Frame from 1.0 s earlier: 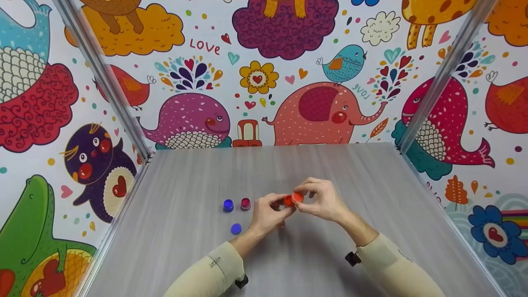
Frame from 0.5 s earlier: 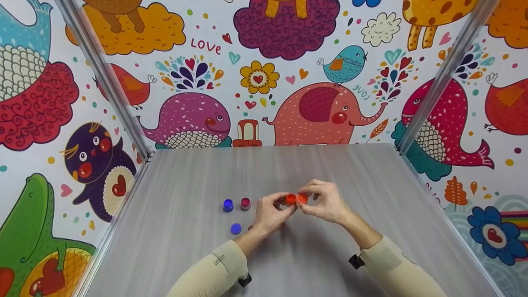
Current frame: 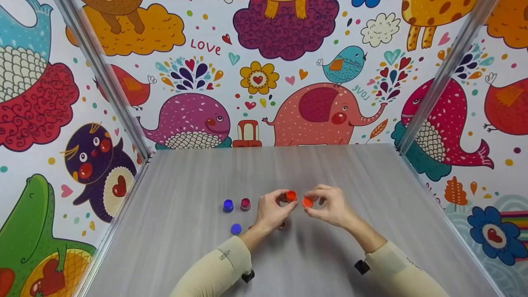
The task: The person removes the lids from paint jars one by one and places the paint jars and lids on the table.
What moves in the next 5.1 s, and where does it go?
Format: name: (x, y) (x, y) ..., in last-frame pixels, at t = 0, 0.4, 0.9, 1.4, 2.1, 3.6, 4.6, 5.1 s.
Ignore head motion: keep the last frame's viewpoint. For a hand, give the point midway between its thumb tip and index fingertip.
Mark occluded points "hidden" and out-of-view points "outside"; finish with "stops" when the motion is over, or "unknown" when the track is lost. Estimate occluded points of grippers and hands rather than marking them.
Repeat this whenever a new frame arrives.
orange paint jar: (290, 196) (294, 197) (297, 197) (301, 199) (307, 198) stops
orange jar lid: (308, 202) (309, 207) (310, 211) (314, 214) (316, 216) (318, 218) stops
left hand: (295, 202) (298, 202) (301, 203) (304, 204) (310, 202) (310, 204) (310, 208) (308, 208)
right hand: (304, 207) (306, 212) (306, 216) (311, 219) (316, 221) (317, 224) (315, 227) (316, 228)

